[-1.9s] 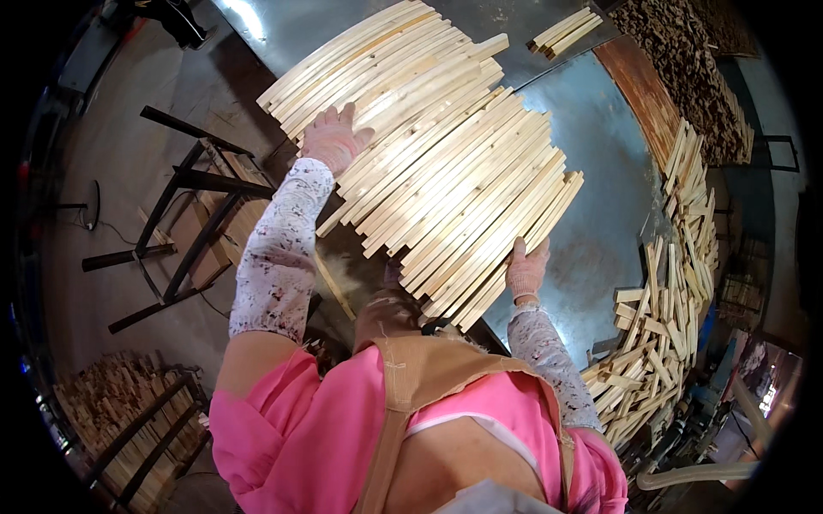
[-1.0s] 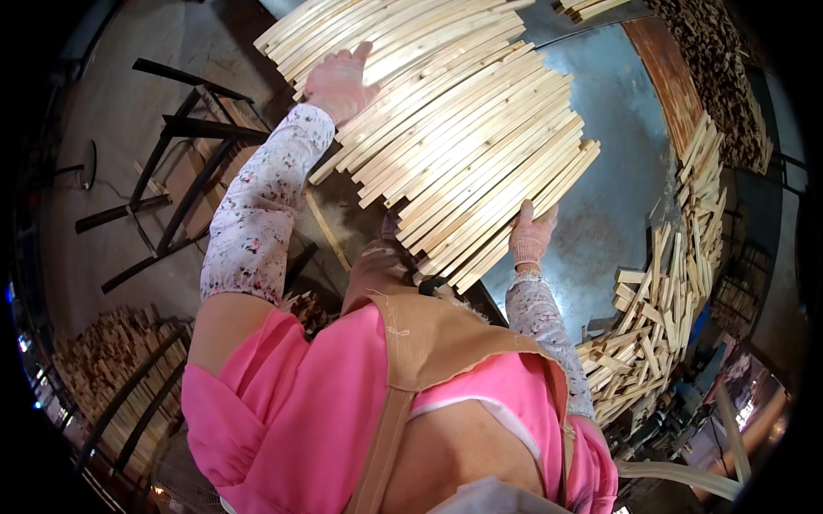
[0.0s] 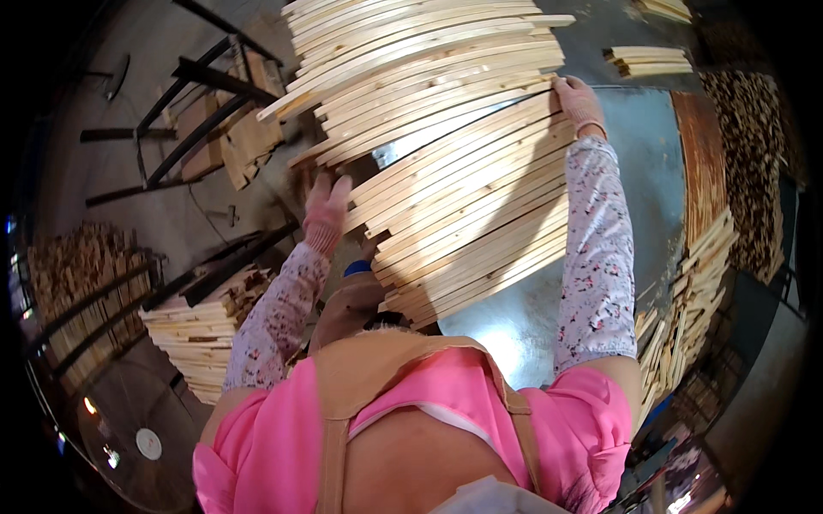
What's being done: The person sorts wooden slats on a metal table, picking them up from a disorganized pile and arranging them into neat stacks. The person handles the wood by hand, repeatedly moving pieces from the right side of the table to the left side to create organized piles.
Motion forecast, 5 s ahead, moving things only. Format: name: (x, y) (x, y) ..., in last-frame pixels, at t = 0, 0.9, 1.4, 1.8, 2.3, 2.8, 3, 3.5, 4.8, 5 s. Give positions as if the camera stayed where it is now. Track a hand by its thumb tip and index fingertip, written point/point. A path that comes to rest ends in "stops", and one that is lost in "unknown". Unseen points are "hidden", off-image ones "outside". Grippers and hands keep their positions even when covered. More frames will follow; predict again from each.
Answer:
batch of side-by-side wooden slats: (469, 212) (477, 206) (477, 206) (477, 199) (524, 233) (631, 240) (741, 236) (499, 231) (495, 196) (483, 181)
pale wooden slat: (444, 139) (479, 113) (442, 95) hidden hidden hidden hidden hidden hidden hidden
long pale wooden slat: hidden hidden hidden hidden hidden hidden hidden hidden (536, 133) (383, 49)
left hand: (339, 179)/(332, 176) (353, 150)/(335, 150) (380, 76)/(378, 46) (433, 140)/(428, 98) (513, 198)/(516, 160) (602, 215)/(621, 142) (664, 179)/(689, 111) (482, 170)/(498, 148) (449, 177)/(434, 164) (385, 85)/(382, 42)
right hand: (554, 77)/(560, 79) (500, 96)/(500, 108) (538, 215)/(560, 206) (505, 259)/(514, 254) (572, 259)/(570, 249) (652, 298)/(671, 284) (689, 314)/(702, 301) (520, 296)/(545, 282) (556, 245)/(572, 237) (480, 236)/(521, 241)

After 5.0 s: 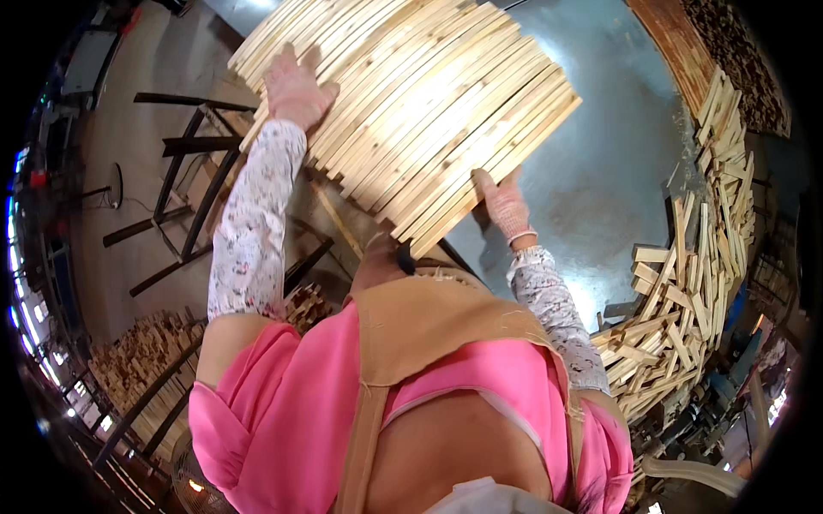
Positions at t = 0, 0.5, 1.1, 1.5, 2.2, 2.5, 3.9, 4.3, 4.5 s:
batch of side-by-side wooden slats: (457, 126) (453, 141) (488, 124) (482, 140) stops
knotty wooden slat: hidden hidden (681, 304) (627, 242) (538, 158) (538, 158) (538, 158) hidden hidden
wide wooden slat: hidden hidden (711, 333) (711, 333) (694, 305) (647, 256) (532, 189) (590, 237) (656, 346)
tan wooden slat: hidden hidden (669, 236) (669, 236) (669, 236) (665, 237) (573, 215) (575, 174) hidden
left hand: (331, 85)/(313, 53) (346, 100)/(324, 49) (491, 179)/(488, 134) (623, 271)/(614, 262) (578, 237)/(570, 212) (573, 274)/(573, 272) (457, 199)/(461, 182) (504, 216)/(508, 203) (574, 310)/(576, 296)
right hand: (478, 177)/(524, 170) (479, 176)/(493, 170) (664, 282)/(662, 288) (638, 291)/(639, 284) (654, 285)/(654, 274) (682, 294)/(696, 297) (543, 244)/(557, 252) (525, 235)/(508, 223) (604, 310)/(603, 295)

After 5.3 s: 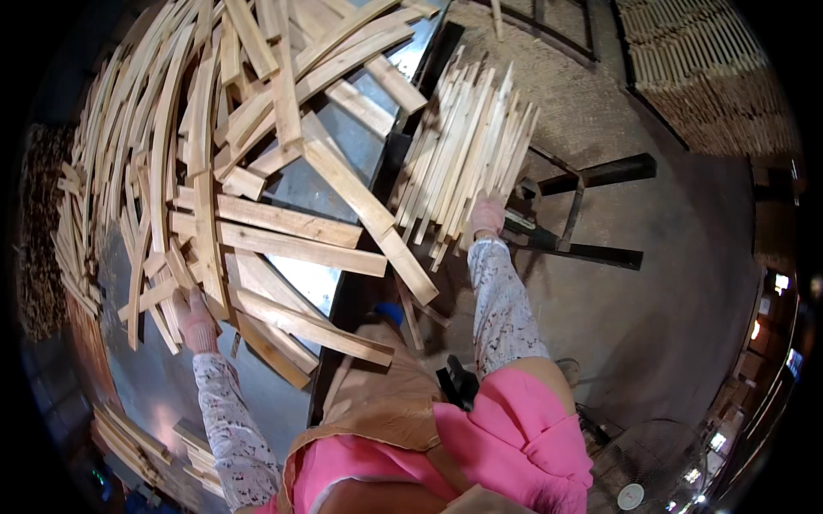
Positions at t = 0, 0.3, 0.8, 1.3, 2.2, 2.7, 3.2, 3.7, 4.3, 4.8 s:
narrow wooden slat: (180, 270) (182, 293) (228, 422) (255, 480) hidden hidden hidden hidden hidden hidden
thin wooden slat: hidden hidden (304, 172) (212, 336) (240, 477) hidden hidden hidden hidden hidden
curved wooden slat: hidden hidden (169, 289) (169, 289) (119, 359) (250, 475) (249, 504) (249, 504) hidden hidden
curved knotty wooden slat: hidden hidden (147, 298) (147, 298) (147, 298) (146, 321) (193, 444) (275, 513) hidden hidden
flat wooden slat: hidden hidden (154, 319) (154, 319) (154, 319) (154, 319) (131, 342) (235, 424) (215, 463) hidden
pale curved wooden slat: hidden hidden hidden hidden hidden hidden hidden hidden (149, 253) (217, 418)
left hand: (192, 299)/(178, 300) (200, 296)/(199, 291) (275, 448)/(278, 456) (255, 449)/(251, 439) (243, 456)/(234, 462) (289, 468)/(278, 479) (244, 454)/(243, 449) (307, 509)/outside (214, 442)/(205, 437) (269, 442)/(260, 443)
right hand: (473, 191)/(481, 190) (467, 187)/(475, 179) (338, 231)/(342, 205) (244, 367)/(246, 361) (138, 340)/(129, 325) (171, 318)/(152, 308) (173, 377)/(165, 352) (272, 433)/(270, 429) (188, 293)/(188, 283) (314, 315)/(296, 280)

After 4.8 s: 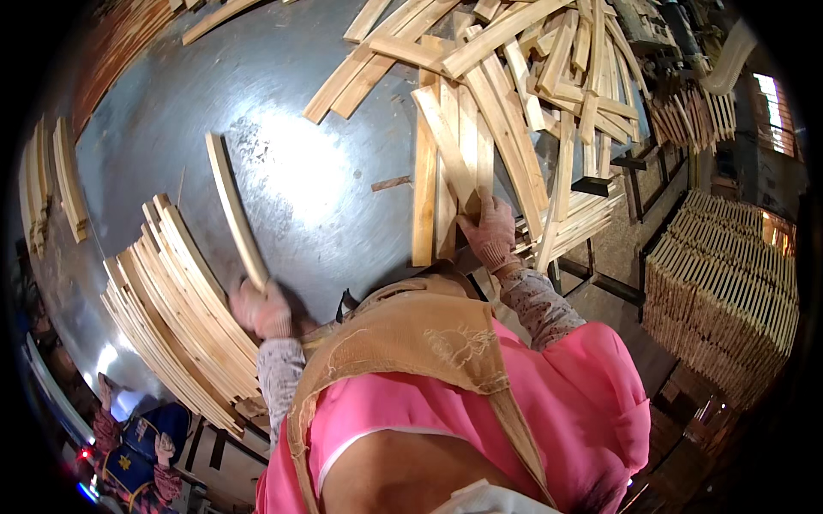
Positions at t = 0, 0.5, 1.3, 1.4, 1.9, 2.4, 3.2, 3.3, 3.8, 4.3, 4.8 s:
pale curved wooden slat: (235, 212) (218, 293) hidden hidden hidden hidden hidden hidden hidden hidden hidden
pale wooden slat: (447, 148) (138, 308) (173, 370) (173, 357) (169, 402) (169, 402) hidden hidden hidden hidden hidden
small bunch of wooden slats: hidden hidden (498, 133) (493, 105) (470, 142) (367, 146) (338, 137) (325, 150) (274, 200) (240, 230) (216, 267)
tan wooden slat: hidden hidden hidden (97, 170) (97, 170) (97, 170) (97, 170) (97, 170) (84, 183) (74, 196) (64, 209)
left hand: (270, 282)/(249, 276) (280, 272)/(256, 256) (197, 359)/(185, 354) (191, 358)/(180, 355) (428, 185)/(420, 178) (398, 184)/(385, 177) (377, 177)/(344, 157) (361, 189)/(330, 166) (320, 235)/(278, 220) (230, 275)/(227, 265) (156, 178)/(139, 170)
right hand: (462, 216)/(482, 185) (239, 230)/(241, 189) (479, 167)/(497, 150) (496, 168)/(518, 150) (462, 165)/(464, 139) (437, 102)/(416, 78) (418, 96)/(420, 67) (459, 90)/(459, 61) (273, 166)/(279, 158) (235, 231)/(249, 201) (224, 157)/(225, 139)

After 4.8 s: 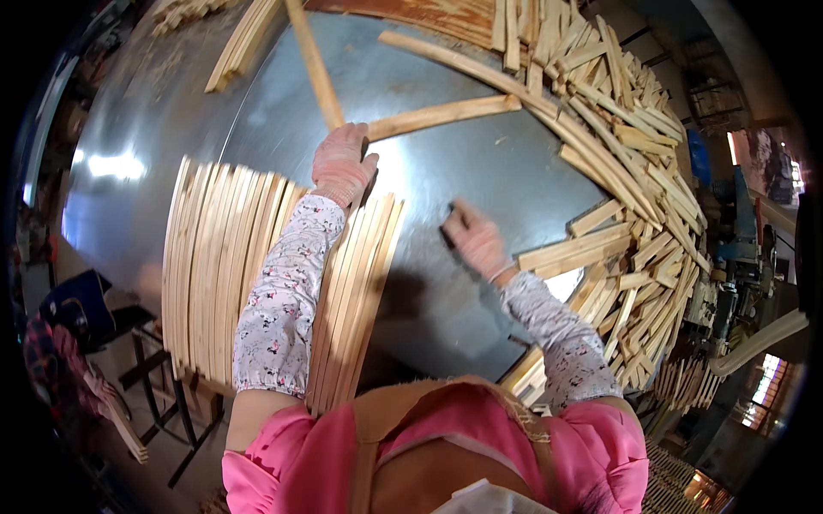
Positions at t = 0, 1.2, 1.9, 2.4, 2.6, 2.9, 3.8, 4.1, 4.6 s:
tan wooden slat: (315, 64) (427, 111) (453, 292) (540, 366) (539, 341) (519, 306) (593, 263) (587, 259) hidden
curved tan wooden slat: (437, 116) (438, 158) (396, 284) stops
handful of wooden slats: hidden hidden hidden hidden hidden (619, 234) (591, 152) (584, 156) (531, 257)
flat pale wooden slat: hidden hidden hidden hidden hidden hidden hidden (614, 239) (569, 335)
left hand: (376, 157)/(365, 128) (431, 205)/(430, 189) (440, 266)/(448, 264) (504, 320)/(524, 291) (539, 298)/(516, 266) (522, 264)/(503, 248) (540, 288)/(533, 260) (565, 267)/(565, 222) (499, 334)/(501, 318)
right hand: (451, 223)/(456, 207) (450, 192)/(447, 187) (377, 365)/(389, 333) (544, 395)/(552, 368) (519, 391)/(532, 365) (517, 381)/(515, 360) (638, 186)/(650, 178) (610, 186)/(626, 175) (580, 292)/(586, 274)

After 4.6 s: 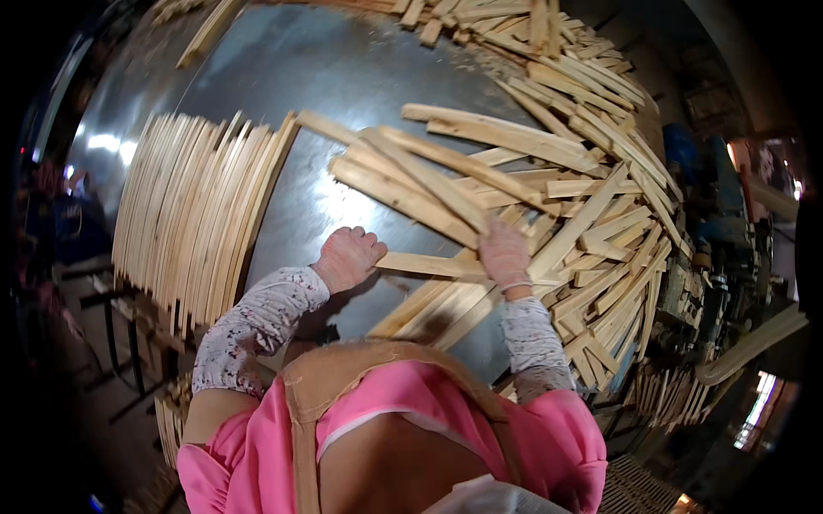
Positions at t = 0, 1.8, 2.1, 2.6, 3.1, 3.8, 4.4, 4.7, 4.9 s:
curved tan wooden slat: (261, 206) (261, 206) (272, 196) (262, 176) (227, 192) (181, 186) stops
handful of wooden slats: (405, 186) (383, 168) (383, 168) (383, 168) (383, 168) (416, 188) (388, 219) stops
flat pale wooden slat: (437, 266) (419, 238) (395, 229) (297, 214) (219, 196) (174, 199) stops
long curved wooden slat: hidden (437, 41) (531, 174) (531, 174) (491, 145) (523, 117) (543, 192) (511, 175) (371, 149)
knotty wooden slat: hidden hidden hidden hidden (446, 155) (446, 155) (477, 153) (365, 131) (258, 142)
left hand: (371, 270)/(375, 253) (307, 241)/(301, 219) (256, 265)/(238, 242) (265, 231)/(257, 219) (228, 260)/(216, 242) (360, 165)/(354, 137) (413, 162)/(403, 150) (317, 182)/(312, 174) (243, 185)/(267, 185)
right hand: (482, 236)/(493, 217) (418, 94)/(427, 81) (422, 180)/(464, 158) (310, 194)/(322, 182) (436, 206)/(471, 196) (533, 202)/(556, 188) (453, 283)/(446, 280) (391, 301)/(397, 295) (347, 288)/(357, 280)

